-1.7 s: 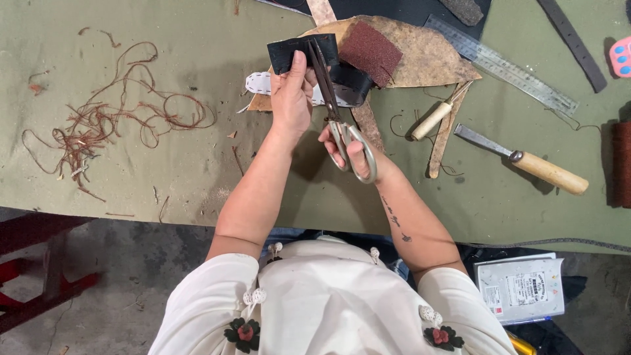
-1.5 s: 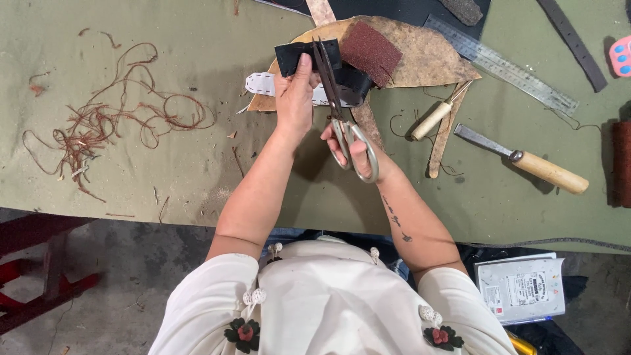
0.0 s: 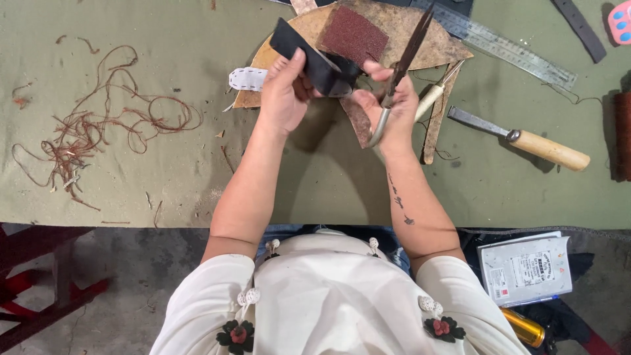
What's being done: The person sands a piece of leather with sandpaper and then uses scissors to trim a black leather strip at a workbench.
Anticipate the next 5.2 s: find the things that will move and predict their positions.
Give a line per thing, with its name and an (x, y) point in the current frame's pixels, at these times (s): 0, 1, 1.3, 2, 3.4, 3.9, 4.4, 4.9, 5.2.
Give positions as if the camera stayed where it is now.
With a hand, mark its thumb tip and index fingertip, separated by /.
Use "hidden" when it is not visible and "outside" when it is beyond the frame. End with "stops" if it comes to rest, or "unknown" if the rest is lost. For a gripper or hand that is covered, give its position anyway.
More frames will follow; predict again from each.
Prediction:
large metal scissors: (393, 87) (387, 83) (334, 104) (325, 104) (326, 104) (357, 85) (319, 112) (325, 108) (390, 82)
black leather strip with white stitched backing: (327, 75) (329, 62) (315, 50) (323, 55) (323, 64) (322, 70) (319, 55) stops
left hand: (302, 52)/(305, 70) (285, 42)/(292, 45) (269, 42)/(282, 44) (281, 49)/(292, 61) (298, 56)/(306, 48) (322, 67)/(326, 78) (283, 55)/(296, 45) (290, 55)/(307, 60) (293, 53)/(303, 63)
right hand: (382, 84)/(378, 80) (359, 105)/(362, 83) (360, 146)/(315, 126) (353, 132)/(313, 138) (346, 139)/(314, 140) (389, 129)/(332, 116) (349, 142)/(312, 145) (352, 142)/(313, 140) (401, 119)/(358, 108)

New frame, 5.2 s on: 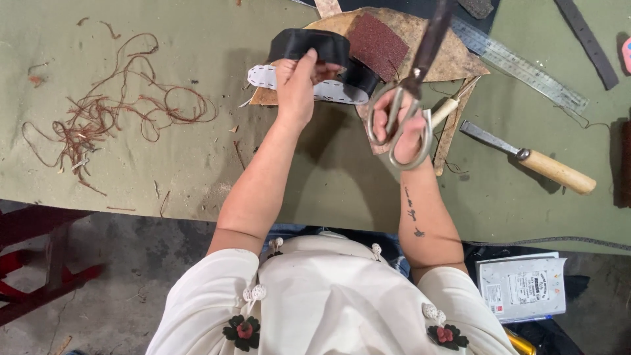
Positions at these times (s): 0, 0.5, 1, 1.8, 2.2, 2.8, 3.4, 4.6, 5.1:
large metal scissors: (411, 86) (414, 101) (420, 98) (417, 97) (415, 99) (418, 99) (413, 101) (422, 96) (394, 98)
black leather strip with white stitched backing: (341, 57) (357, 75) (361, 81) (361, 74) (362, 76) (357, 76) (355, 72) (345, 65) (357, 76)
left hand: (313, 51)/(323, 62) (362, 88)/(340, 106) (367, 100)/(355, 113) (362, 85)/(355, 97) (369, 89)/(347, 105) (371, 90)/(367, 93) (361, 80)/(366, 78) (296, 42)/(301, 43) (358, 84)/(366, 73)
right hand: (420, 123)/(376, 110) (382, 91)/(395, 87) (384, 87)/(400, 86) (384, 85)/(398, 86) (377, 92)/(391, 86) (382, 88)/(394, 85) (366, 96)/(390, 87) (386, 89)/(396, 93) (356, 101)/(377, 78)

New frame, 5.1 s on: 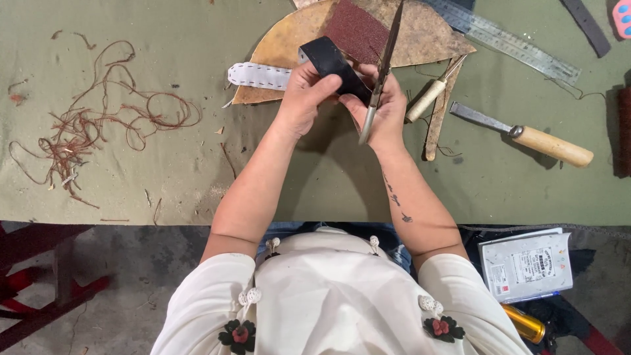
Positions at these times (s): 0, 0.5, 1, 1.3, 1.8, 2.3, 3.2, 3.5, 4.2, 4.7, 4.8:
large metal scissors: (378, 89) (352, 89) (316, 109) (321, 107) (324, 103) (325, 102) (313, 117) (317, 110) (353, 86) (388, 91) (396, 89)
black leather strip with white stitched backing: (337, 69) (314, 49) (315, 52) (319, 45) (324, 51) (326, 52) (313, 43) (315, 40) (318, 52) (338, 72) (337, 74)
left hand: (338, 78)/(346, 65) (262, 34)/(264, 13) (265, 42)/(264, 18) (281, 44)/(286, 44) (297, 50)/(296, 37) (298, 52)/(299, 40) (274, 41)/(278, 20) (274, 47)/(281, 22) (287, 47)/(303, 61) (348, 83)/(325, 109) (348, 85)/(324, 109)
right hand: (339, 95)/(358, 70) (356, 141)/(330, 103) (344, 138)/(304, 139) (345, 135)/(309, 138) (341, 131)/(320, 142) (349, 142)/(309, 129) (343, 149)/(304, 140) (346, 142)/(307, 136) (374, 136)/(325, 117) (354, 86)/(369, 77) (358, 82)/(372, 77)

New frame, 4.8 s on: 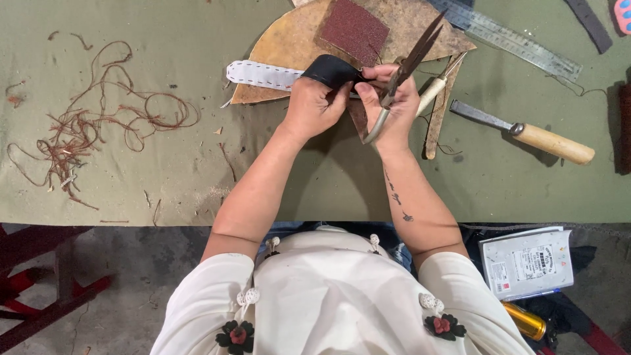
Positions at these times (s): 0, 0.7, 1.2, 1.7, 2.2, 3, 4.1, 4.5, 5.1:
large metal scissors: (394, 86) (399, 82) (408, 79) (365, 86) (309, 108) (318, 100) (337, 86) (301, 115) (306, 111)
black leather strip with white stitched backing: (335, 71) (334, 72) (335, 65) (322, 59) (295, 42) (303, 48) (302, 57) (295, 53) (297, 54)
left hand: (346, 82)/(323, 107) (345, 83)/(326, 107) (320, 61)/(321, 68) (305, 46)/(304, 48) (232, 37)/(238, 25) (288, 42)/(278, 36) (306, 51)/(295, 39) (240, 40)/(267, 16) (244, 41)/(269, 15)
right hand: (356, 79)/(371, 73) (360, 81)/(373, 74) (368, 77)/(379, 77) (340, 111)/(340, 88) (337, 139)/(297, 138) (345, 133)/(308, 136) (354, 123)/(316, 124) (328, 147)/(294, 144) (332, 141)/(298, 142)

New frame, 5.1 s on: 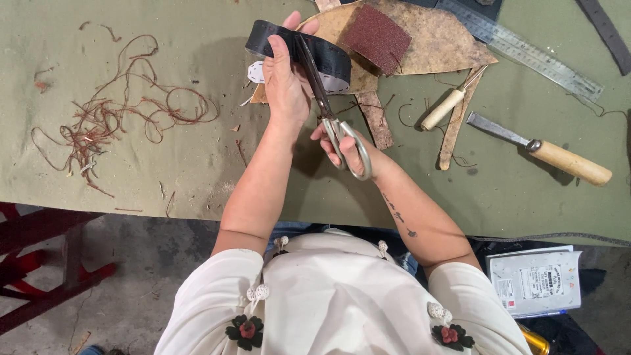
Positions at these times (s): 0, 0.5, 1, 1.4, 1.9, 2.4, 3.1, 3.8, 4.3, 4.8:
large metal scissors: (326, 112) (332, 109) (360, 96) (335, 104) (328, 111) (329, 111) (334, 106) (335, 109) stops
black leather strip with white stitched backing: (321, 55) (325, 45) (320, 52) (299, 37) (294, 37) (289, 43) (289, 43) (289, 44) (292, 47) (295, 46)
left hand: (271, 40)/(297, 16) (292, 44)/(293, 87) (285, 41)/(313, 30) (256, 37)/(265, 12) (256, 31)/(269, 22) (297, 41)/(292, 24) (296, 40)/(294, 19) (293, 52)/(304, 22) (298, 49)/(306, 21) (305, 45)/(310, 18)
right hand: (351, 143)/(314, 142) (357, 145)/(319, 136) (370, 134)/(336, 122) (349, 129)/(323, 135) (344, 141)/(316, 140) (349, 140)/(317, 141) (357, 138)/(321, 138) (359, 140)/(325, 142) (354, 141)/(322, 145) (360, 141)/(325, 146)

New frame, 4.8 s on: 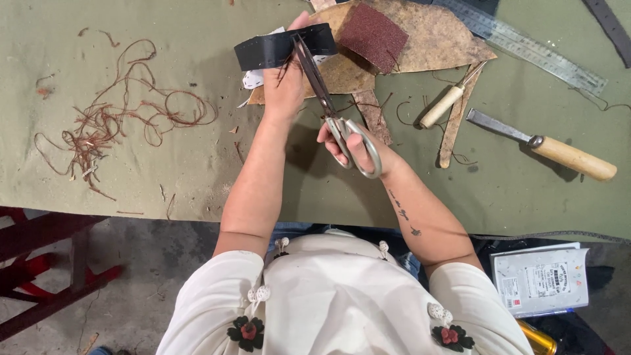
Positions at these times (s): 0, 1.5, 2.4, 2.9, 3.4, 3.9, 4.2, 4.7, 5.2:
large metal scissors: (329, 109) (419, 92) (372, 88) (339, 101) (334, 105) (401, 76) (405, 85) (416, 80) (411, 79)
black leather strip with white stitched backing: (290, 45) (324, 74) (281, 47) (275, 44) (280, 46) (289, 54) (314, 70) (317, 71) (275, 25)
left hand: (299, 43)/(304, 17) (370, 91)/(378, 80) (236, 37)/(276, 16) (293, 38)/(298, 41) (293, 42)/(296, 39) (314, 49)/(314, 47) (359, 78)/(361, 70) (362, 77)/(368, 69) (228, 34)/(249, 25)
right hand: (355, 139)/(322, 144) (378, 87)/(394, 82) (356, 119)/(344, 111) (350, 135)/(319, 132) (350, 134)/(319, 136) (373, 97)/(366, 96) (365, 92)/(380, 84) (373, 89)/(386, 85) (373, 88)/(383, 84)

